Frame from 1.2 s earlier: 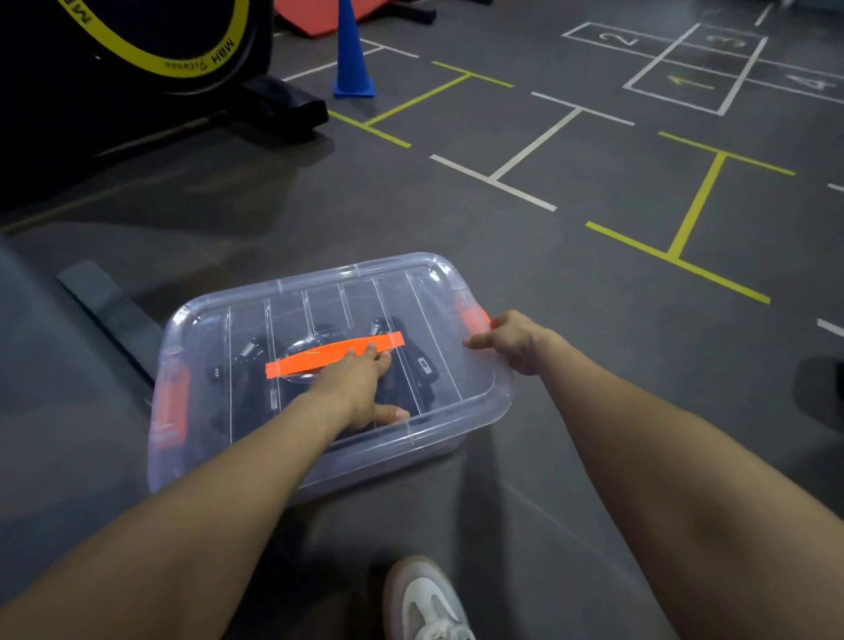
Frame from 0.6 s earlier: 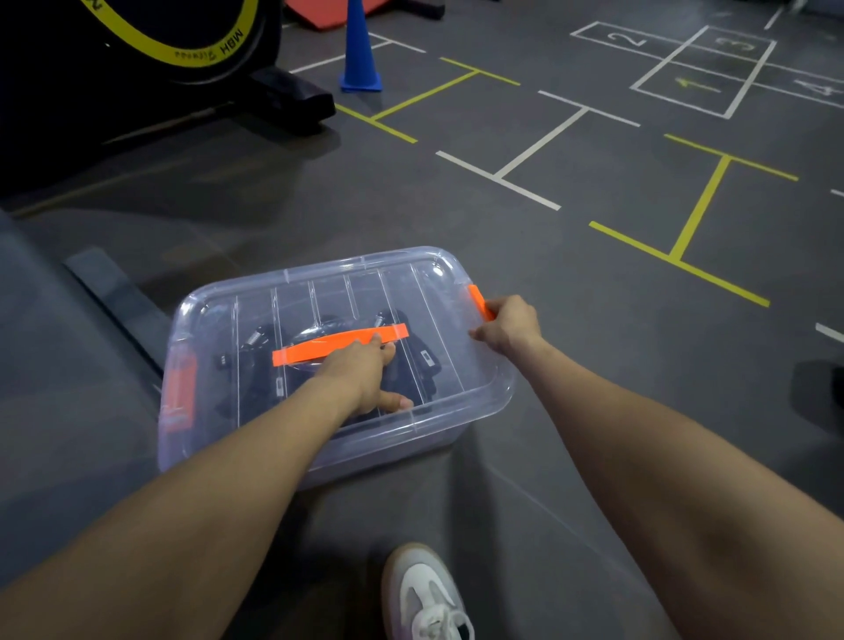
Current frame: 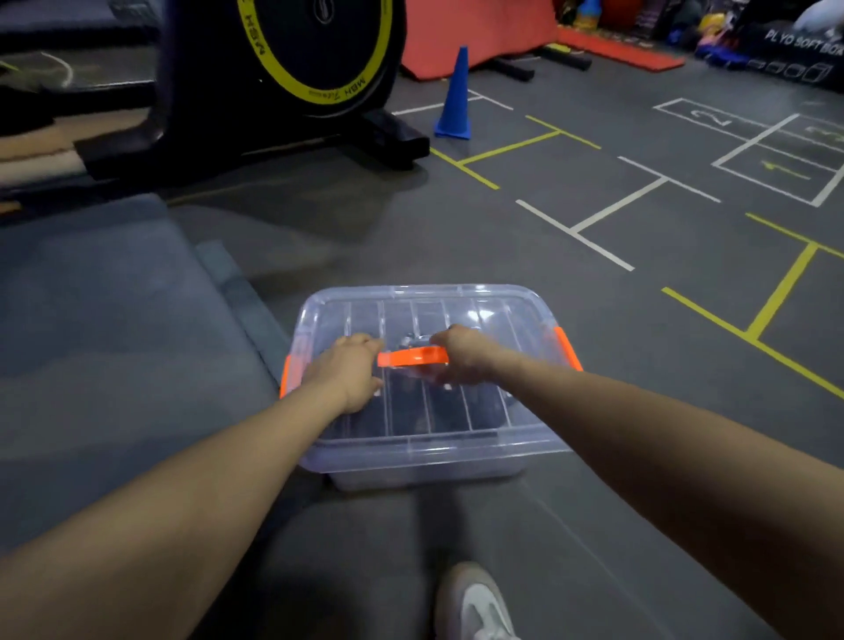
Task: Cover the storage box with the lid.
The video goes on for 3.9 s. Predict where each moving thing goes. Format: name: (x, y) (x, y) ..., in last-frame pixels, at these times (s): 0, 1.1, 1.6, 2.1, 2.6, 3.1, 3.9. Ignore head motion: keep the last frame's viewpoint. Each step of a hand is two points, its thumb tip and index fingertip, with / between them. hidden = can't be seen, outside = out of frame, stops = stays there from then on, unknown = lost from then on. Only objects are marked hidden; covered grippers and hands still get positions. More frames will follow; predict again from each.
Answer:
clear plastic storage box with orange-handled lid: (429, 379) (442, 374) (441, 382) (439, 384) (429, 337) (428, 315) (421, 317)
left hand: (383, 380)/(382, 341) (302, 385)/(290, 378) (352, 390)/(337, 348) (395, 453)/(424, 397) (376, 389)/(412, 353) (372, 363)/(369, 352) (391, 381)/(396, 351)
right hand: (427, 370)/(433, 345) (370, 409)/(373, 357) (406, 427)/(392, 368) (461, 452)/(437, 389) (440, 393)/(424, 347) (456, 348)/(426, 322) (451, 362)/(427, 331)

